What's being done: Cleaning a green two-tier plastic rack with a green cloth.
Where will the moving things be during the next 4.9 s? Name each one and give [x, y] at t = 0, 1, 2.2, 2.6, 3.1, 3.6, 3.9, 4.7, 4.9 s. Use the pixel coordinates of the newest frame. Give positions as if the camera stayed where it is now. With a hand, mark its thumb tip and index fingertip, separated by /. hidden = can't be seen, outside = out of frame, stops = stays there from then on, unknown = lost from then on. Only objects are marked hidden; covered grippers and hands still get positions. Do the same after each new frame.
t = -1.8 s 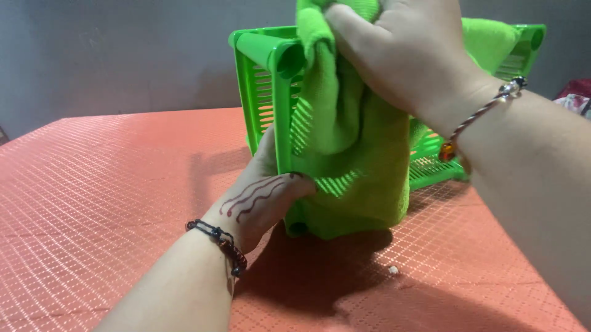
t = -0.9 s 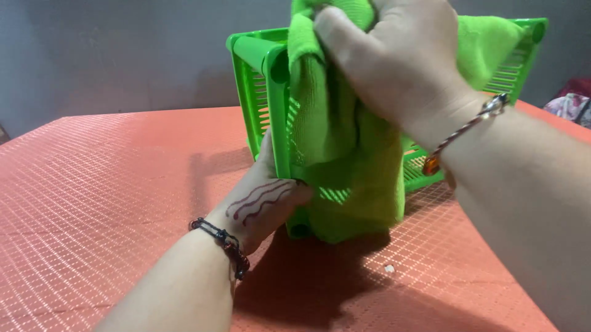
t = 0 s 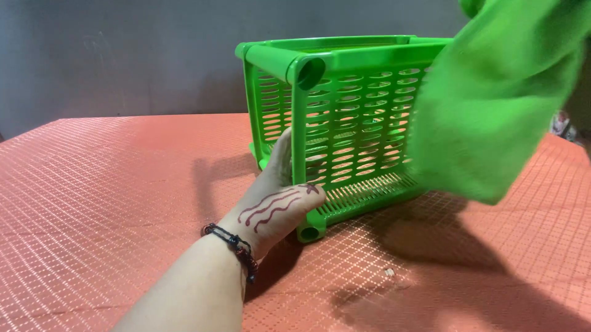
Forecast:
green two-tier plastic rack: [369, 129] [368, 136] [391, 123] [390, 133] [414, 129] [393, 134] [408, 127] [398, 123] [389, 125]
green cloth: [494, 101] [445, 101] [378, 160] [454, 142] [397, 149] [417, 156] [382, 152] [366, 176] [350, 196]
left hand: [266, 250]/[266, 204] [318, 201]/[317, 132] [261, 256]/[265, 218] [259, 260]/[265, 224] [297, 202]/[305, 160] [297, 199]/[308, 158] [297, 199]/[308, 157] [298, 203]/[307, 165] [294, 201]/[303, 166]
right hand: [538, 27]/[534, 28] [474, 43]/[477, 42] [336, 192]/[334, 156] [402, 155]/[428, 124] [344, 184]/[340, 145] [377, 186]/[398, 135] [345, 167]/[324, 143] [332, 210]/[339, 161] [320, 227]/[339, 214]

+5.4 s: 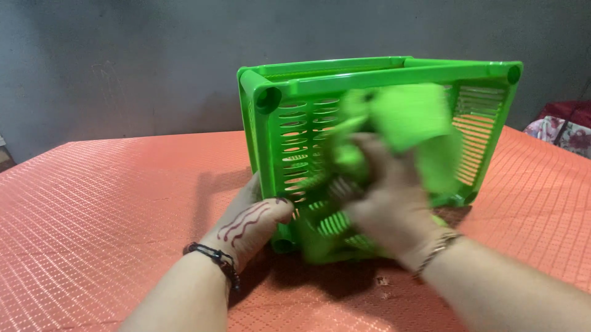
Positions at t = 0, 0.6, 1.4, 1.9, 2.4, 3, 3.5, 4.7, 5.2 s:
green two-tier plastic rack: [374, 143] [376, 143] [366, 141] [364, 137] [339, 131] [331, 123] [343, 145] [353, 146] [369, 143]
green cloth: [388, 157] [431, 171] [406, 190] [346, 214] [401, 182] [409, 72] [318, 102] [435, 79] [345, 67]
left hand: [251, 259]/[260, 231] [250, 262]/[260, 234] [280, 213]/[291, 175] [280, 208]/[286, 178] [254, 169]/[272, 159] [212, 21]/[248, 49] [216, 20]/[255, 54] [231, 24]/[252, 65] [235, 50]/[249, 74]
right hand: [338, 193]/[348, 139] [390, 186]/[410, 159] [375, 205]/[386, 187] [306, 252]/[314, 216] [372, 216]/[373, 175] [377, 33]/outside [284, 90]/[281, 3] [413, 94]/[434, 28] [323, 106]/[328, 55]

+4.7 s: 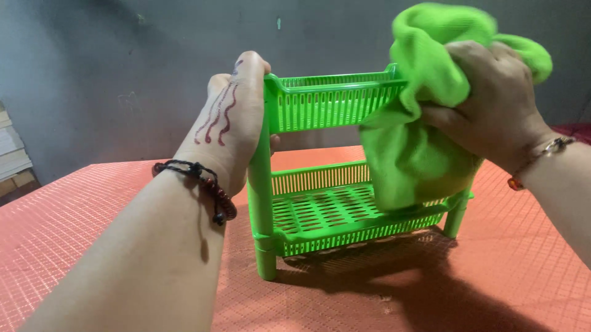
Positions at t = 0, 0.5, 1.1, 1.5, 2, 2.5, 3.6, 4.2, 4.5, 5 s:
green two-tier plastic rack: [360, 166] [374, 163] [381, 154] [364, 153] [370, 154] [368, 151] [361, 150] [371, 142] [368, 150] [366, 150]
green cloth: [434, 106] [352, 96] [355, 174] [390, 199] [352, 209] [350, 186] [367, 180] [358, 190] [351, 240] [408, 235]
left hand: [254, 60]/[269, 94] [256, 81]/[266, 101] [246, 198]/[252, 196] [272, 128]/[277, 126] [280, 148]/[283, 141] [278, 173]/[268, 170] [273, 193]/[264, 182] [278, 200]/[274, 176] [275, 199]/[268, 171] [275, 198]/[266, 177]
right hand: [415, 119]/[432, 62] [332, 129]/[337, 86] [335, 216]/[341, 176] [372, 248]/[370, 203] [334, 206]/[337, 200] [356, 197]/[353, 192] [359, 199]/[358, 183] [336, 234]/[314, 201] [290, 281]/[295, 228] [365, 249]/[358, 200]

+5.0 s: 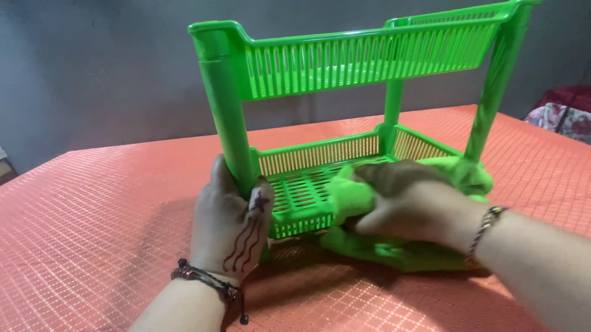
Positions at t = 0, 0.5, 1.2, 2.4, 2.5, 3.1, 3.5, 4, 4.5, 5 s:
green two-tier plastic rack: [356, 124] [368, 122] [366, 120] [372, 122] [368, 126] [369, 124] [368, 125] [325, 104] [316, 138] [324, 146]
green cloth: [402, 212] [420, 197] [394, 209] [411, 215] [427, 209] [396, 223] [429, 206] [414, 109] [358, 148] [361, 118]
left hand: [260, 181]/[251, 159] [272, 196]/[266, 186] [271, 194]/[272, 198] [269, 197]/[268, 193] [270, 198]/[269, 199] [270, 197]/[272, 185] [272, 194]/[266, 182] [238, 97]/[250, 104] [243, 85]/[262, 95] [262, 80]/[281, 98]
right hand: [357, 229]/[350, 179] [376, 223]/[378, 169] [326, 241]/[328, 192] [365, 223]/[353, 175] [376, 226]/[367, 169] [337, 238]/[324, 179] [394, 222]/[387, 169] [373, 58]/[366, 15] [341, 100]/[347, 65] [333, 61]/[342, 42]

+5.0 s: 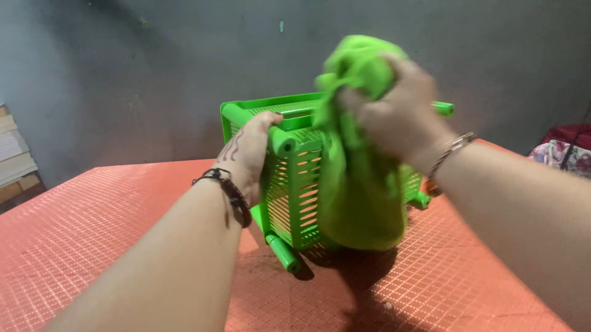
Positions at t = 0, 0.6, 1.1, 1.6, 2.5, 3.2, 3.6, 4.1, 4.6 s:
green cloth: [360, 148] [392, 173] [411, 169] [356, 167] [373, 158] [404, 163] [395, 157] [397, 176] [410, 195]
left hand: [276, 113]/[291, 128] [277, 114]/[293, 129] [276, 112]/[291, 125] [280, 107]/[296, 128] [279, 108]/[296, 126] [275, 106]/[296, 129] [277, 107]/[294, 127] [278, 106]/[298, 124] [286, 137]/[286, 138]
right hand: [337, 101]/[345, 83] [376, 123]/[387, 107] [401, 124]/[416, 106] [324, 133]/[330, 111] [372, 100]/[385, 87] [390, 121]/[387, 102] [385, 112]/[397, 100] [376, 160]/[384, 119] [431, 159]/[454, 144]

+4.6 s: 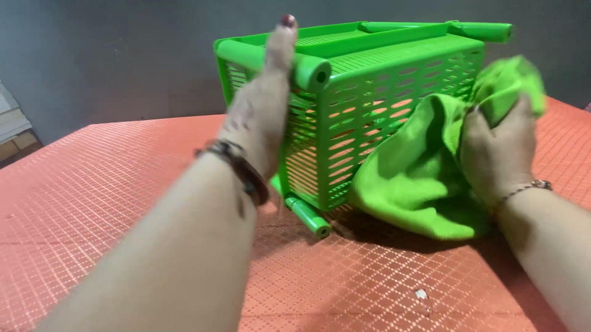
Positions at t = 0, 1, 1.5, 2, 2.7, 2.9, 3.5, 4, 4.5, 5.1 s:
green two-tier plastic rack: [351, 120] [344, 125] [350, 126] [360, 127] [355, 127] [357, 134] [355, 130] [361, 131] [358, 126] [356, 127]
green cloth: [439, 157] [416, 107] [466, 127] [396, 104] [430, 127] [400, 110] [444, 119] [426, 129] [417, 129] [465, 130]
left hand: [301, 81]/[298, 87] [328, 132]/[294, 98] [309, 129]/[290, 98] [317, 132]/[298, 98] [329, 131]/[307, 97] [326, 132]/[309, 100] [321, 131]/[299, 99] [325, 135]/[305, 101] [323, 131]/[310, 101] [323, 136]/[303, 103]
right hand: [470, 114]/[500, 96] [384, 145]/[417, 66] [470, 116]/[509, 66] [344, 155]/[354, 72] [418, 107]/[462, 41] [362, 148]/[380, 71] [445, 82]/[486, 28] [411, 106]/[433, 37] [401, 102]/[440, 31] [483, 81]/[513, 47]

